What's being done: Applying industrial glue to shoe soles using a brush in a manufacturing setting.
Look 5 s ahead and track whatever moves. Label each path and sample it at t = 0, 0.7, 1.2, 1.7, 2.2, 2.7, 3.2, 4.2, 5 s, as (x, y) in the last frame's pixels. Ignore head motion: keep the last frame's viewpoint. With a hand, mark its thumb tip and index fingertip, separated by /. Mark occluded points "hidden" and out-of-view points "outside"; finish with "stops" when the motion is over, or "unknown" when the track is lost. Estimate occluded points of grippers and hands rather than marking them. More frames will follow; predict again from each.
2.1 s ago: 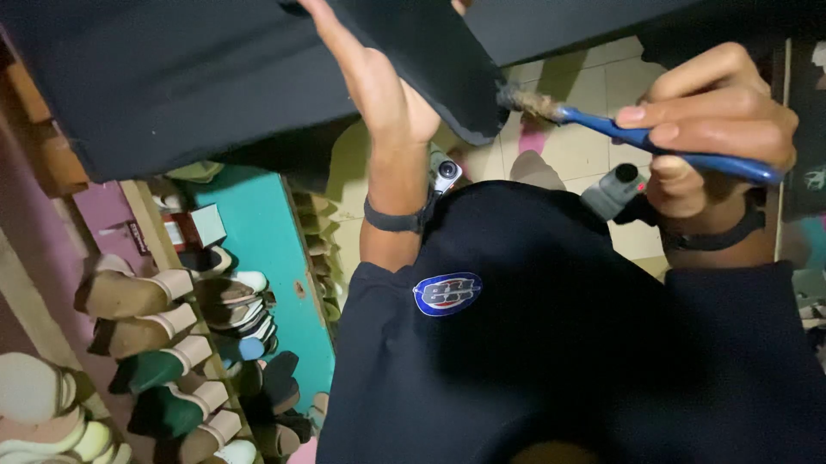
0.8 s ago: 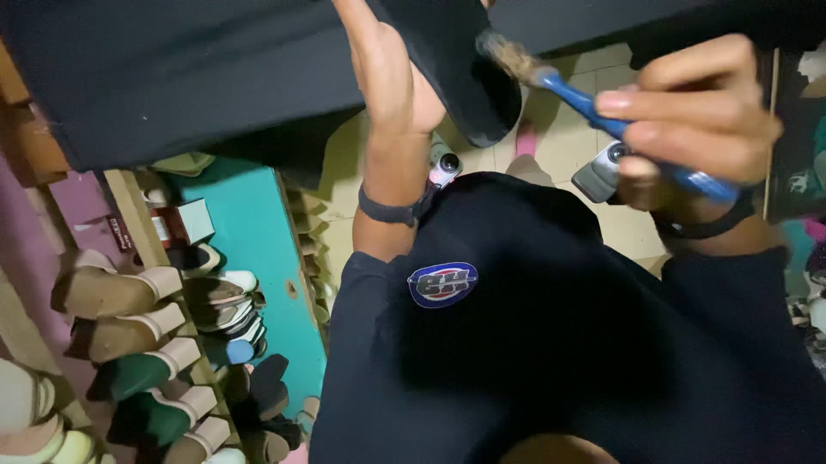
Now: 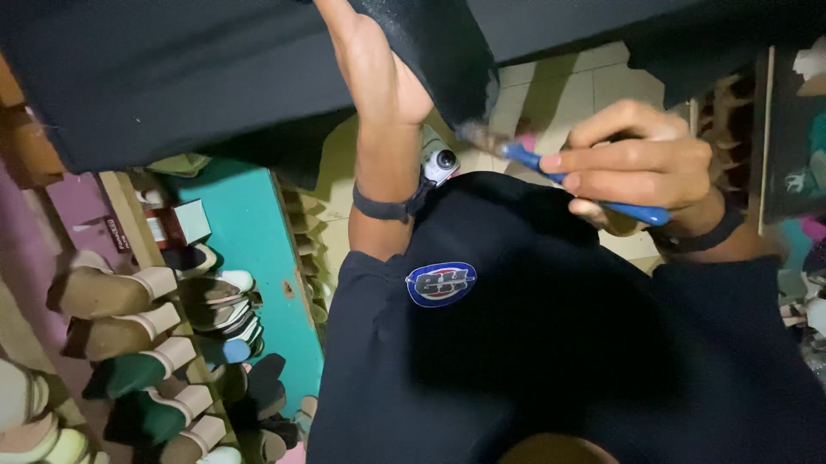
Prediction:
blue-handled glue brush: (563, 174) (629, 159) (669, 140) (633, 179) (748, 126) (737, 76) (769, 33) (769, 33) hidden
black shoe sole: (436, 49) (447, 52) (440, 51) (430, 27) (469, 79) (522, 89) (588, 28) outside outside
left hand: outside outside (332, 12)/outside (335, 24)/outside (408, 54)/(480, 7) (474, 70)/(525, 17) (542, 2)/outside outside outside
right hand: (560, 199)/(575, 176) (619, 179)/(625, 158) (709, 179)/(723, 143) (685, 174)/(681, 162) outside (813, 79)/outside (820, 76)/outside outside outside

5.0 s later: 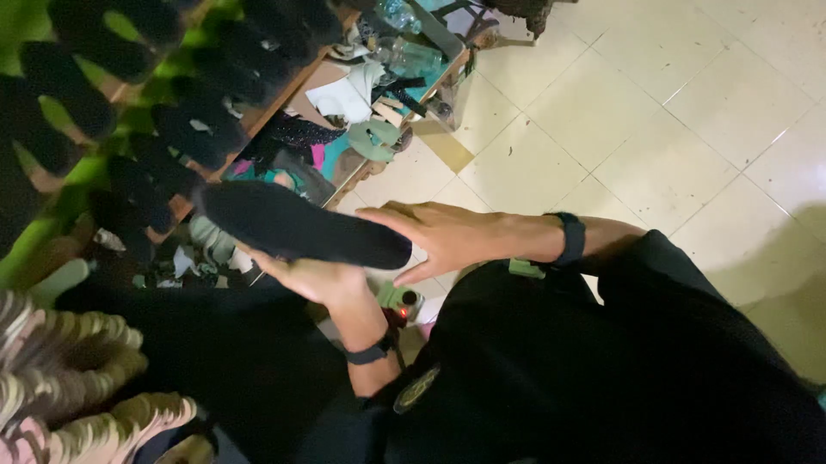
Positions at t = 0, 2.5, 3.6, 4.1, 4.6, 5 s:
left hand: (250, 246)/(254, 196) outside (269, 370)/(267, 355) outside outside outside

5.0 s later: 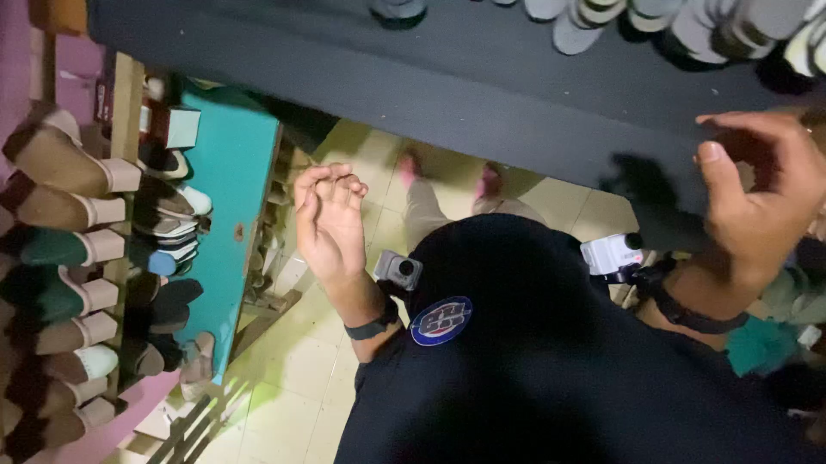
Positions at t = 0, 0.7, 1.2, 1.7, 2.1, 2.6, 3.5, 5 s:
blue-handled glue brush: (801, 302) (801, 302) (801, 302) (801, 302) (801, 302) (801, 302) (801, 302) outside
black shoe sole: (398, 8) (398, 8) outside outside outside outside (621, 168) (669, 183)
left hand: (310, 195)/(322, 173) (128, 52)/(149, 36) (93, 40)/(113, 23) (94, 19)/(114, 6) outside outside/(341, 10) (709, 198)/(756, 185) (756, 209)/(814, 237)
right hand: (707, 149)/(719, 136) outside outside outside outside (442, 25)/outside (773, 368)/outside outside

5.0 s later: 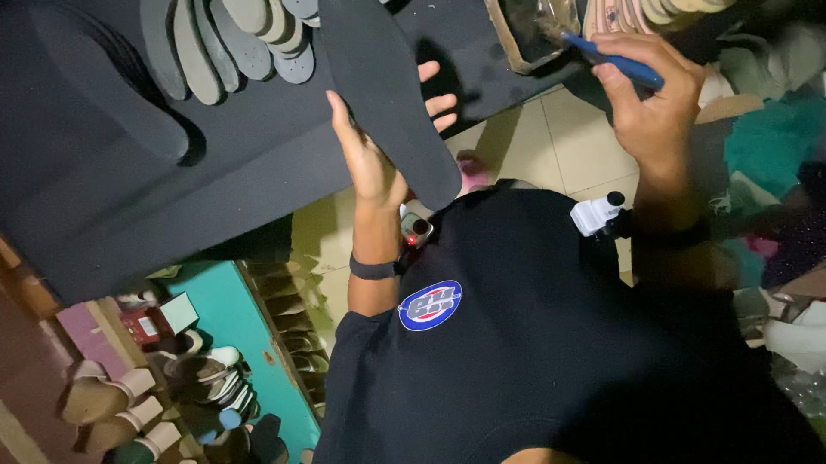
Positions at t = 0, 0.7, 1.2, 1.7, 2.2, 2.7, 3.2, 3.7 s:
blue-handled glue brush: (600, 54) (614, 90) (483, 186) (535, 95) (515, 167) (508, 136) (517, 175) (550, 109)
black shoe sole: (385, 93) (433, 107) (421, 114) (448, 110) (423, 101) (437, 106) (423, 109) (435, 121)
left hand: (328, 99)/(407, 56) (382, 103)/(459, 80) (366, 112)/(445, 78) (398, 120)/(473, 108) (356, 92)/(449, 68) (377, 95)/(470, 79) (359, 99)/(447, 61) (375, 113)/(460, 93)
right hand: (607, 63)/(607, 45) (628, 112)/(634, 75) (483, 209)/(479, 192) (520, 130)/(530, 95) (511, 189)/(510, 169) (503, 169)/(511, 146) (513, 187)/(512, 170) (548, 136)/(550, 110)

